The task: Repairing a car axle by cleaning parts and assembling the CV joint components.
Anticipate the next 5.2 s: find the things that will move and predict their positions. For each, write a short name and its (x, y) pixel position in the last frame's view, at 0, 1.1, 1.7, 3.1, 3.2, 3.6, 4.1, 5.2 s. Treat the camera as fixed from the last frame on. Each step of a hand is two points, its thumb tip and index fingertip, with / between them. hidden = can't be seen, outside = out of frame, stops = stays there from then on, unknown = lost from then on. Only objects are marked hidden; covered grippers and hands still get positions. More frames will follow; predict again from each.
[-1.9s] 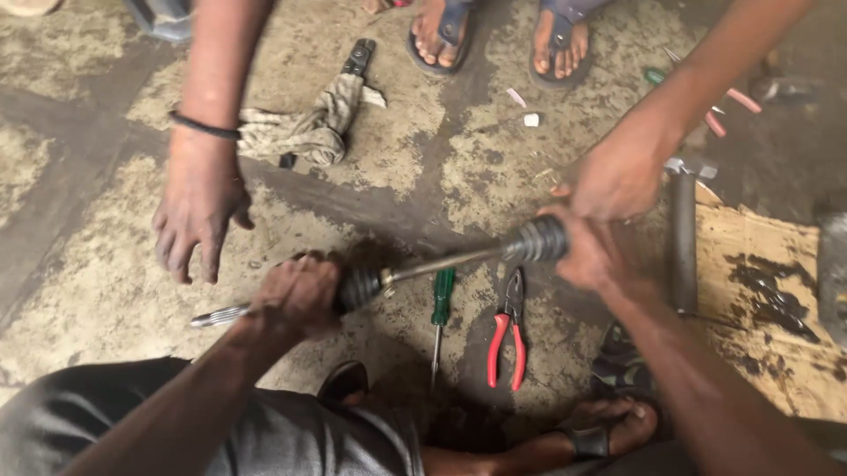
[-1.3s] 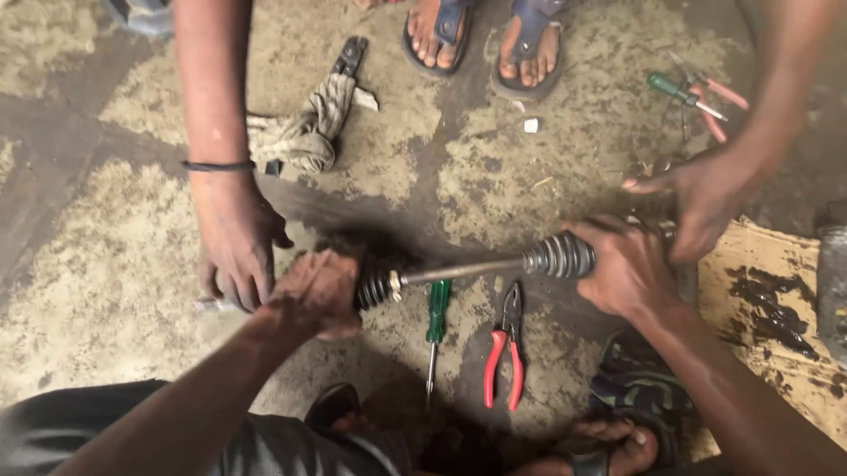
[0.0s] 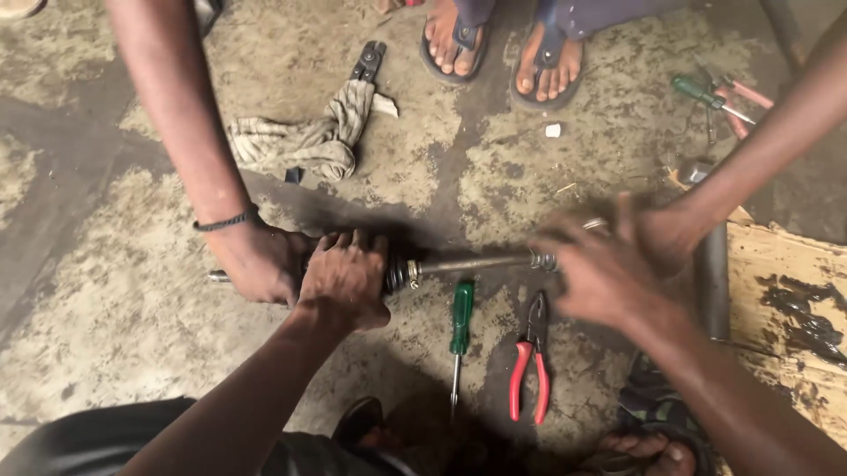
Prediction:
left hand: (370, 305)/(372, 239) (387, 283)/(389, 262) (374, 289)/(367, 277) (388, 278)/(386, 262) (392, 279)/(390, 247) (371, 293)/(367, 273) (385, 287)/(384, 273) (404, 271)/(403, 263)
right hand: (562, 295)/(533, 234) (498, 286)/(492, 272) (479, 265)/(489, 272) (464, 254)/(488, 248) (434, 277)/(481, 278) (464, 284)/(492, 266) (459, 275)/(472, 247) (477, 264)/(492, 247)

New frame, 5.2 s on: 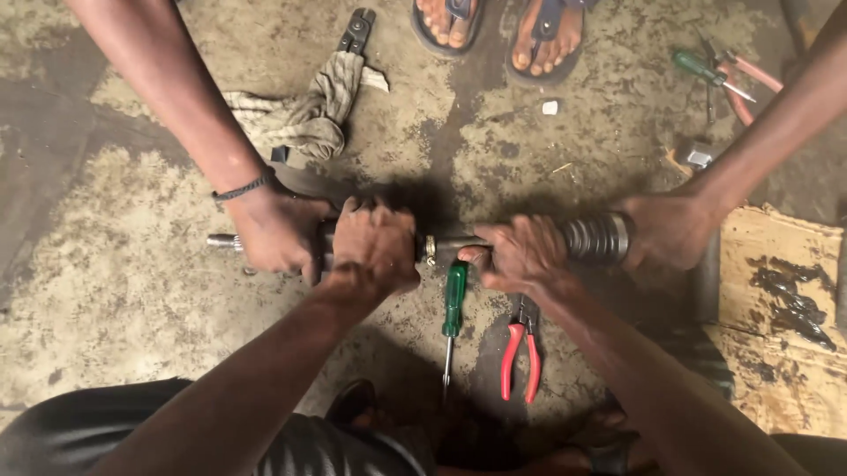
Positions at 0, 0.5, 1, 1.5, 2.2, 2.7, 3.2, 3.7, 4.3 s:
long green-handled screwdriver: (451, 329) (451, 329) (471, 314) (481, 310) (438, 315) (441, 337) (456, 330) (462, 332) (455, 328)
left hand: (396, 261)/(394, 253) (397, 256)/(394, 222) (394, 271)/(391, 235) (399, 266)/(395, 236) (401, 269)/(397, 228) (408, 265)/(405, 229) (405, 268)/(399, 235) (405, 276)/(402, 233) (399, 271)/(400, 234)
right hand: (467, 253)/(480, 237) (472, 297)/(445, 267) (500, 338)/(490, 299) (495, 325)/(488, 290) (441, 339)/(457, 346) (445, 343)/(426, 345) (454, 336)/(453, 320) (455, 334)/(459, 316) (452, 348)/(450, 331)

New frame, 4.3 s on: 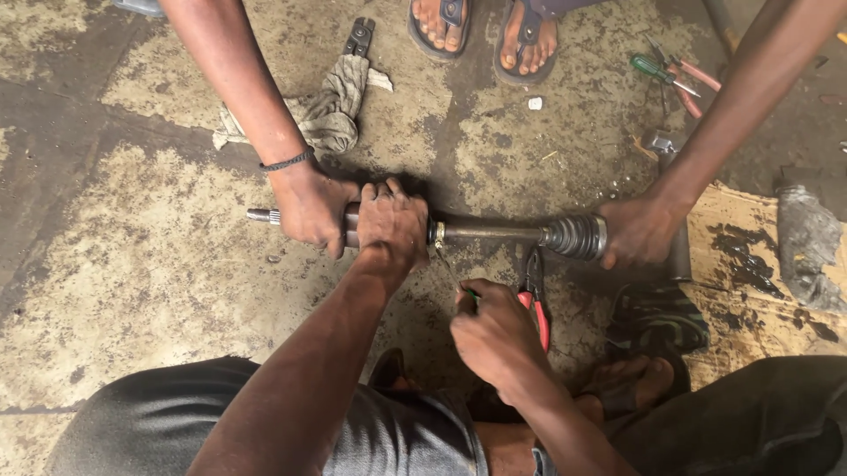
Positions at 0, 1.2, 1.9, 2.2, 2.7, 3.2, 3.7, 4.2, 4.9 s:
small silver wrench: hidden (517, 96) (489, 130) (476, 145) (498, 203) (468, 220) (465, 219) (453, 270) (396, 243)
left hand: (408, 249)/(405, 214) (409, 248)/(410, 217) (412, 225)/(407, 201) (416, 236)/(410, 202) (411, 241)/(410, 201) (411, 249)/(415, 196) (411, 251)/(411, 213) (416, 227)/(418, 206) (401, 230)/(398, 217)
right hand: (466, 313)/(460, 300) (530, 175)/(546, 148) (464, 140)/(477, 146) (488, 167)/(489, 175) (504, 203)/(504, 197) (481, 210)/(480, 210) (473, 209)/(479, 208) (464, 294)/(453, 299) (390, 248)/(389, 237)

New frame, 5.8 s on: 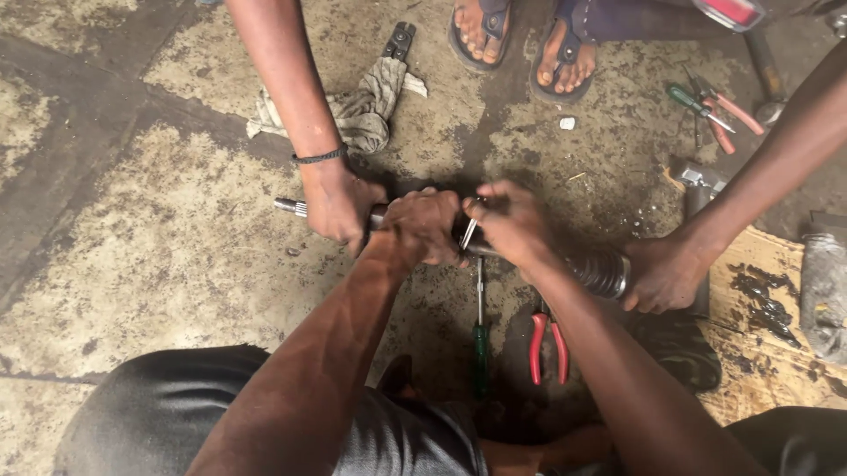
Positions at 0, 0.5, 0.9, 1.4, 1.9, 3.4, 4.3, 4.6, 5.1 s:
CV axle with black rubber boots: (486, 250) (489, 254) (491, 260) (493, 256) (492, 254) (497, 250) stops
small silver wrench: (471, 226) (493, 264) (472, 295) (475, 291) (457, 289) (505, 256) (500, 251) (498, 249) (497, 244)
left hand: (463, 266)/(447, 223) (436, 280)/(436, 232) (438, 272)/(432, 228) (441, 264)/(427, 215) (449, 258)/(430, 212) (468, 285)/(448, 243) (471, 289)/(450, 249) (477, 290)/(450, 243) (467, 272)/(435, 245)
right hand: (471, 203)/(482, 208) (513, 254)/(519, 271) (481, 308)/(473, 334) (479, 303)/(477, 325) (443, 309)/(432, 319) (527, 250)/(521, 258) (522, 243)/(514, 248) (530, 256)/(510, 242) (496, 257)/(518, 219)

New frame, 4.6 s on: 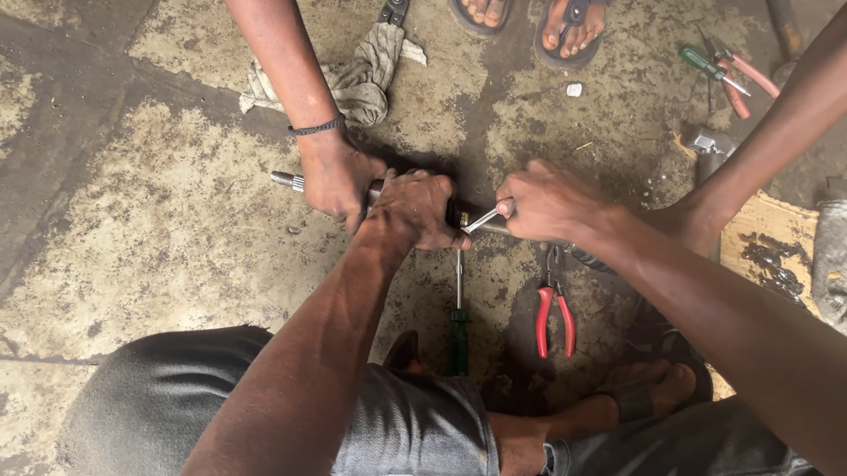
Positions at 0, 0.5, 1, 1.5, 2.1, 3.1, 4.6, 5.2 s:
small silver wrench: (490, 214) (489, 210) (482, 252) (460, 260) (470, 256) (410, 255) (461, 212) (472, 218)
left hand: (468, 256)/(441, 209) (458, 237)/(426, 212) (459, 246)/(444, 184) (445, 253)/(452, 188) (427, 228)/(435, 197) (428, 227)/(419, 206) (427, 237)/(422, 200) (437, 237)/(425, 197)
right hand: (521, 220)/(502, 207) (487, 223)/(511, 184) (493, 268)/(513, 281) (464, 255)/(460, 296) (475, 255)/(479, 288) (403, 248)/(404, 257) (498, 193)/(479, 204) (489, 223)/(478, 199)

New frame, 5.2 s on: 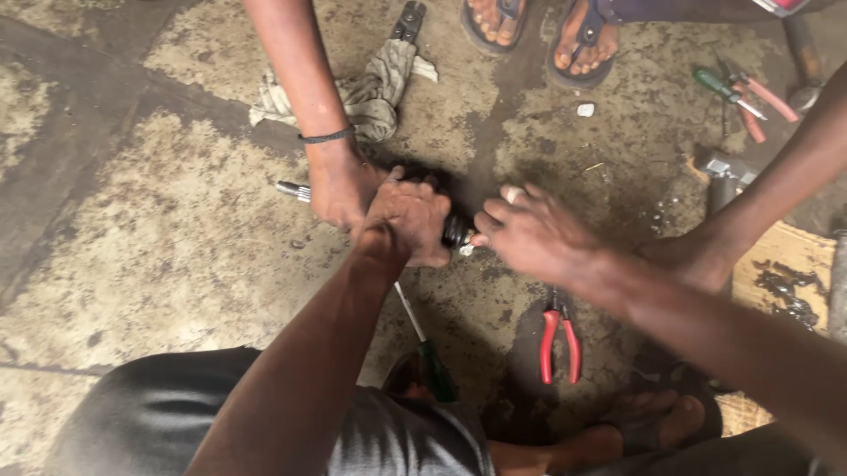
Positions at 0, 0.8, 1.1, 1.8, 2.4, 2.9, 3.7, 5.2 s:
small silver wrench: (478, 239) (493, 270) (486, 241) (473, 237) (489, 256) (486, 263) (472, 238) (491, 261)
left hand: (442, 258)/(431, 217) (448, 255)/(434, 208) (446, 254)/(434, 213) (441, 256)/(433, 216) (445, 245)/(435, 208) (444, 254)/(438, 203) (442, 249)/(434, 214) (439, 235)/(427, 214)
right hand: (494, 245)/(484, 221) (502, 268)/(507, 280) (507, 239)/(502, 224) (497, 233)/(494, 230) (490, 260)/(504, 250) (493, 266)/(496, 277) (506, 245)/(486, 228) (497, 262)/(517, 251)

